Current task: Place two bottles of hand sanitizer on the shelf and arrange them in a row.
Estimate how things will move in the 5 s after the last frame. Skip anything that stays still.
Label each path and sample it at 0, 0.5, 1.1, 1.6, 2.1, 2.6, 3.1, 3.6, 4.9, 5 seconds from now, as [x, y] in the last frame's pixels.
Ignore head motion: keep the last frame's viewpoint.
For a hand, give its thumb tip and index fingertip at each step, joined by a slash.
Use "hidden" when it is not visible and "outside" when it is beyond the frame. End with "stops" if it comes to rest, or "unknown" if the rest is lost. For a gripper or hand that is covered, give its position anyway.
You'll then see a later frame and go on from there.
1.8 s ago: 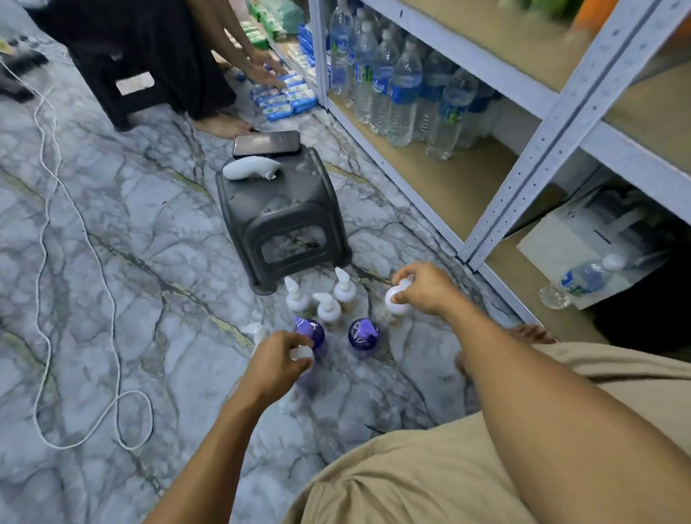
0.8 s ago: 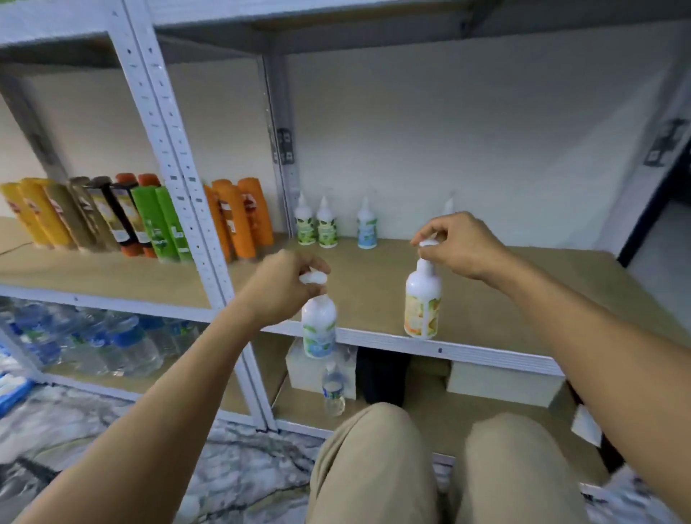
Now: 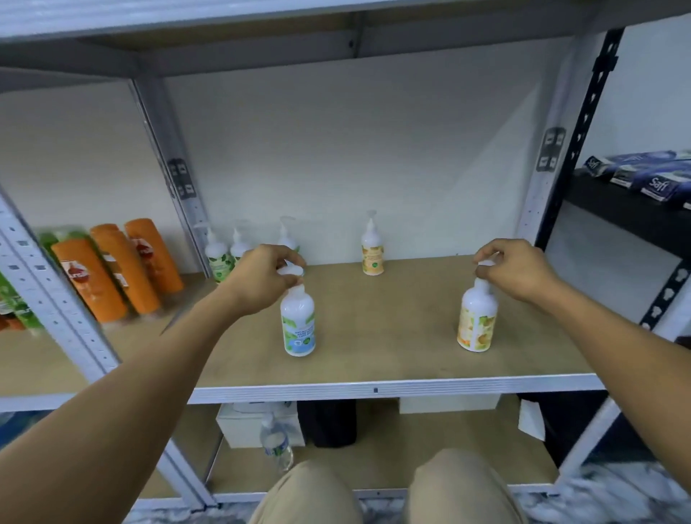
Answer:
white pump bottle with blue label: [298, 320] [311, 312] [338, 297] [337, 298] [336, 298] [334, 295] [315, 257] stops
left hand: [298, 276]/[303, 267] [311, 264]/[316, 258] [334, 258]/[340, 247] [282, 335]/[264, 315] [277, 339]/[262, 324] [275, 336]/[262, 320] [273, 331]/[262, 314] stops
right hand: [477, 271]/[473, 265] [407, 337]/[404, 316] [370, 348]/[377, 322] [367, 347]/[375, 322] [334, 332]/[347, 297] [325, 320]/[340, 291] [304, 275]/[323, 255] [309, 276]/[323, 250] [311, 276]/[336, 255] [312, 288]/[332, 268]

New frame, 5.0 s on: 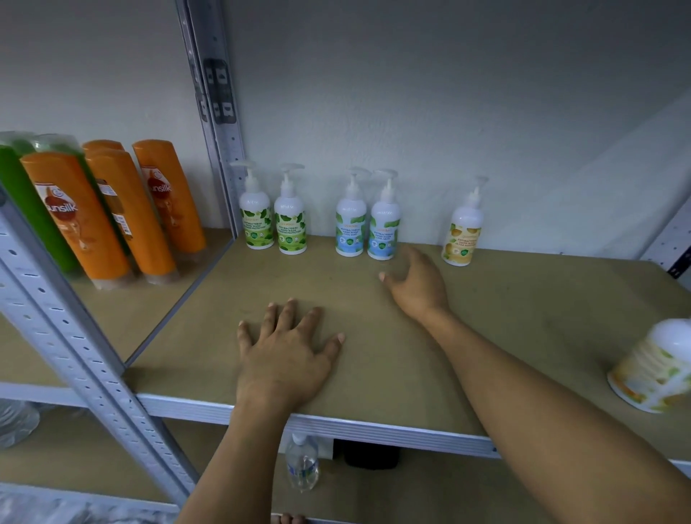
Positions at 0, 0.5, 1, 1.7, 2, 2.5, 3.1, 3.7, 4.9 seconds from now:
white pump bottle with orange label: [655, 365] [655, 365] [655, 365] [655, 356] [633, 337] [526, 248] [505, 235] stops
left hand: [339, 332]/[318, 303] [379, 367]/[352, 328] [444, 383]/[404, 337] [449, 376]/[416, 332] [446, 361]/[416, 323] [435, 333]/[416, 311] [431, 326]/[414, 307] [437, 326]/[415, 302] [438, 325]/[414, 303]
right hand: [383, 272]/[409, 249] [500, 387]/[499, 348] outside [653, 403]/[663, 351] [619, 374]/[641, 329] [512, 271]/[538, 242] [490, 257]/[516, 228] [490, 259]/[510, 234] [482, 259]/[507, 236]

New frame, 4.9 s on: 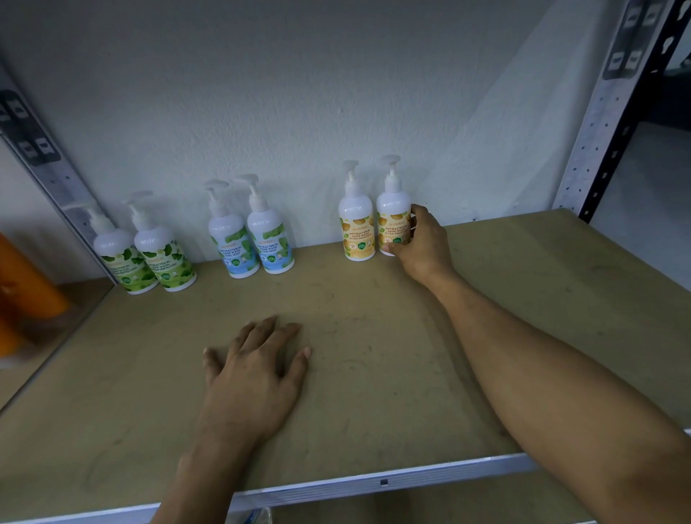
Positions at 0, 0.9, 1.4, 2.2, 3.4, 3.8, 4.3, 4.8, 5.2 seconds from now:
white pump bottle with green label: hidden hidden hidden hidden hidden hidden hidden outside [233, 457]
white pump bottle with orange label: hidden hidden hidden hidden outside outside hidden outside [573, 384]
left hand: [305, 348]/[298, 321] [299, 353]/[288, 329] outside/[259, 440] unknown
right hand: [382, 248]/[403, 217] [366, 318]/[384, 283] [366, 490]/[381, 411] unknown

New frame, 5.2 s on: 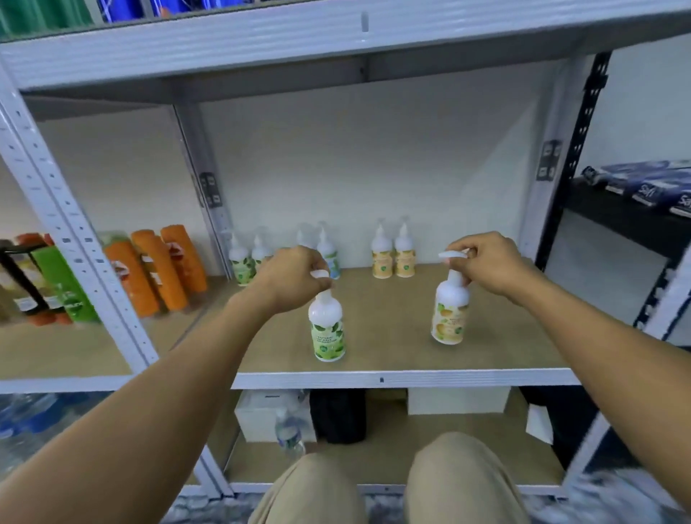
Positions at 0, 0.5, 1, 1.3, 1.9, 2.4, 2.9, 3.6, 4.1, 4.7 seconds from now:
white pump bottle with green label: [326, 324] [354, 307] [372, 302] [374, 303] [371, 302] [370, 302] [370, 297] [259, 282] [235, 274] [233, 273]
white pump bottle with orange label: [450, 308] [473, 313] [471, 313] [471, 313] [468, 319] stops
left hand: [331, 280]/[324, 275] [359, 264]/[358, 263] [375, 258]/[371, 255] [374, 269]/[368, 246] [304, 337]/[293, 326] [323, 334]/[320, 321] [387, 312]/[369, 296] [276, 292]/[257, 285] [253, 283]/[228, 278] [251, 288]/[225, 285]
right hand: [446, 261]/[445, 259] [471, 283]/[469, 264] [466, 334]/[481, 301] [469, 332]/[485, 312] [378, 335]/[394, 305] [370, 331]/[375, 303] [389, 320]/[394, 308] [356, 317]/[363, 302] [353, 315]/[361, 299] [329, 316]/[338, 300]

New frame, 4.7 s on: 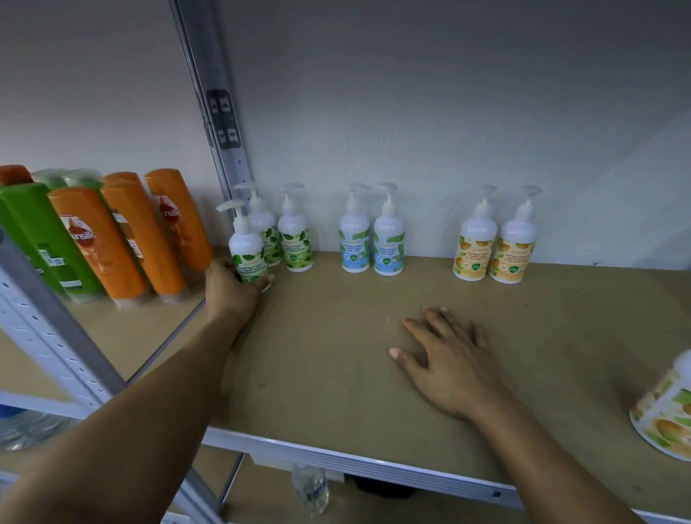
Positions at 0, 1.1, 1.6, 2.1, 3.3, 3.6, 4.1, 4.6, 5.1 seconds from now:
white pump bottle with orange label: [666, 411] [666, 411] [666, 411] [666, 411] [666, 411] [666, 411] [645, 355] [553, 274] [538, 270]
left hand: [272, 275]/[235, 266] [263, 274]/[231, 266] [259, 273]/[229, 262] [257, 272]/[226, 261] [353, 396]/[325, 355] [372, 404]/[340, 361] [381, 391]/[349, 351] [379, 371]/[349, 330] [383, 361]/[355, 339]
right hand: [395, 346]/[405, 314] [394, 346]/[405, 315] [394, 345]/[405, 314] [395, 345]/[404, 314] [626, 481]/[621, 444] outside [615, 389]/[663, 354] [530, 295]/[564, 274] [515, 292]/[546, 272]

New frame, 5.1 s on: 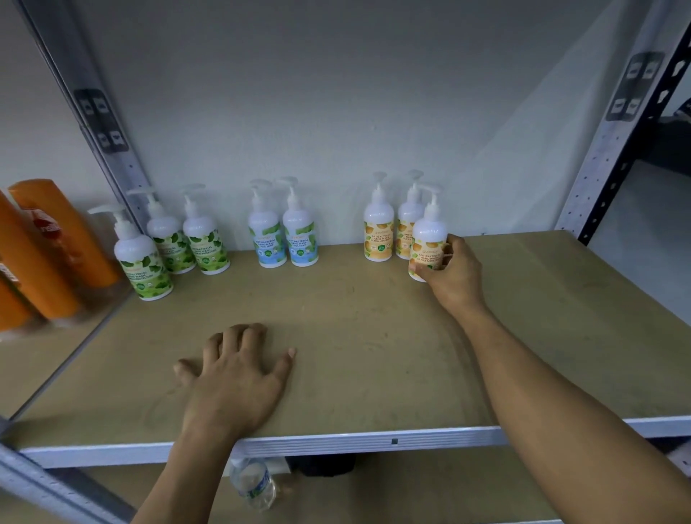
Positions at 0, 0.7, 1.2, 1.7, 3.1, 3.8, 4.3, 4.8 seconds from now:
left hand: [290, 346]/[267, 331] [289, 344]/[268, 328] [289, 345]/[267, 329] [289, 347]/[268, 331] outside unknown
right hand: [411, 266]/[436, 245] [409, 267]/[429, 244] [410, 269]/[428, 245] [415, 284]/[440, 272] outside outside outside outside

